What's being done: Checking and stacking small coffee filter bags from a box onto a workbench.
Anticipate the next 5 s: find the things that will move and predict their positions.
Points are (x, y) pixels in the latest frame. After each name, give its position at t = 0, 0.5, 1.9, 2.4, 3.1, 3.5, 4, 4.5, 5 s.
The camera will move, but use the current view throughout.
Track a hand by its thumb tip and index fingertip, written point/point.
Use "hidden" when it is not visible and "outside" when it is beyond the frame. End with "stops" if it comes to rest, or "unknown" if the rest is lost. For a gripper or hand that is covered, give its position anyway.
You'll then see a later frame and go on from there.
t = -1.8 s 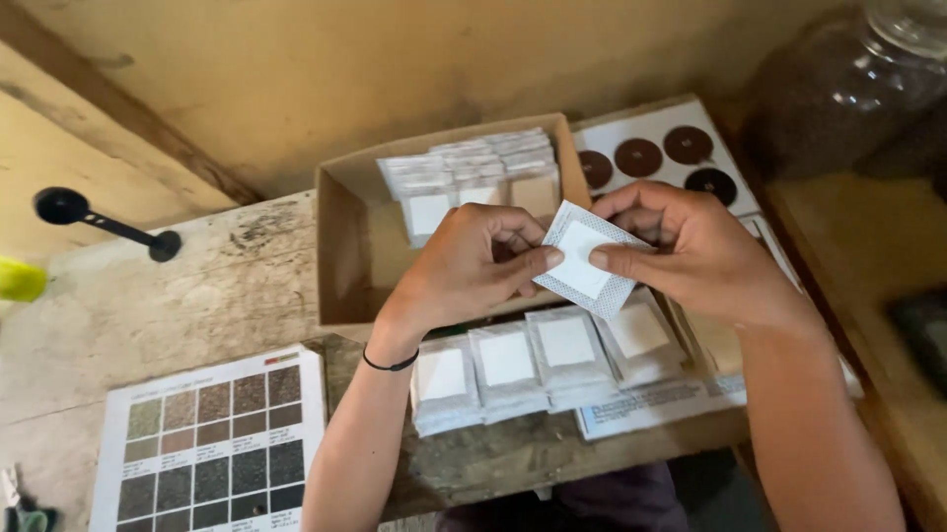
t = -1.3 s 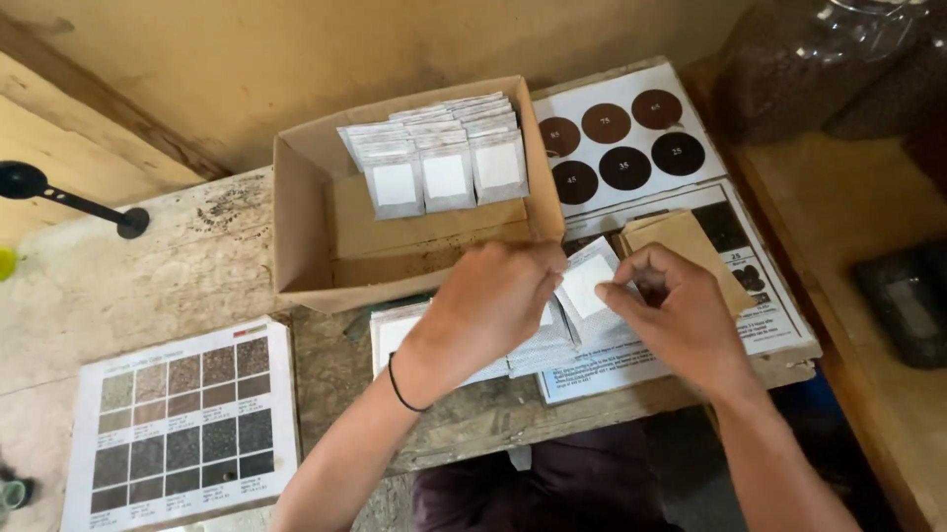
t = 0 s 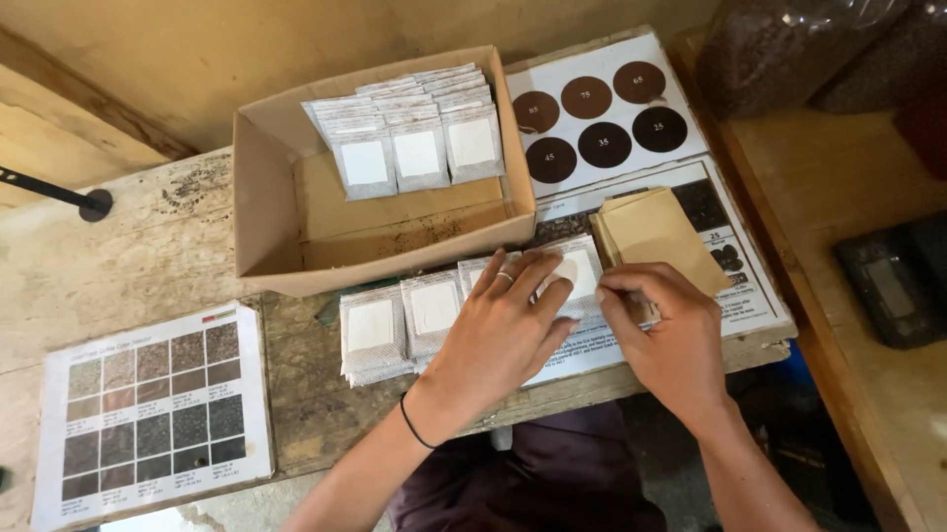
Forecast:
right hand: (604, 288)/(598, 281) (590, 296)/(570, 274) (614, 297)/(570, 296) (603, 324)/(578, 307) (601, 316)/(583, 304) (603, 321)/(582, 303) (603, 324)/(581, 301) stops

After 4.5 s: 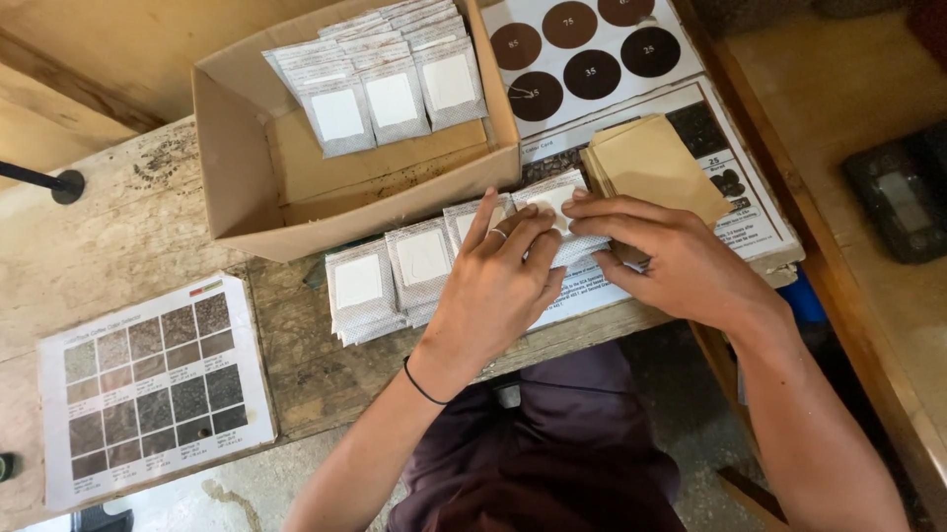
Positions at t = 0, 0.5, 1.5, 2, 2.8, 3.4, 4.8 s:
left hand: (556, 263)/(552, 240) (554, 257)/(553, 240) (552, 263)/(553, 236) (553, 268)/(552, 241) (548, 264)/(551, 241) (559, 265)/(555, 237) (396, 161)/(403, 203)
right hand: (595, 256)/(570, 234) (592, 262)/(570, 234) (591, 266)/(568, 232) (591, 253)/(569, 228) (590, 258)/(563, 226) (610, 260)/(564, 231) (534, 225)/(510, 192)

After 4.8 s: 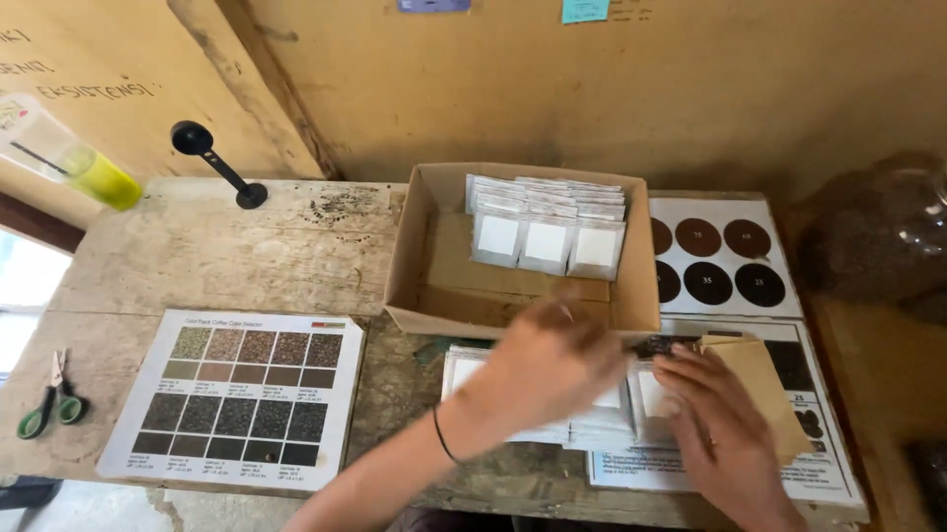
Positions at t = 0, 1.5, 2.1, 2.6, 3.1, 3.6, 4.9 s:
white coffee filter bag: (497, 238) (510, 208) (570, 213) (600, 223) (589, 232) (593, 229) (585, 218)
left hand: (620, 338)/(601, 363) (495, 228)/(488, 196) (540, 217)/(538, 212) (572, 185)/(595, 191) (576, 180)/(586, 201) (586, 198)/(575, 218) (575, 171)/(579, 203)
right hand: (669, 406)/(660, 373) (519, 209)/(524, 203) (589, 210)/(588, 198) (617, 225)/(620, 220) (600, 233)/(591, 218) (600, 236)/(588, 216) (588, 233)/(575, 213)

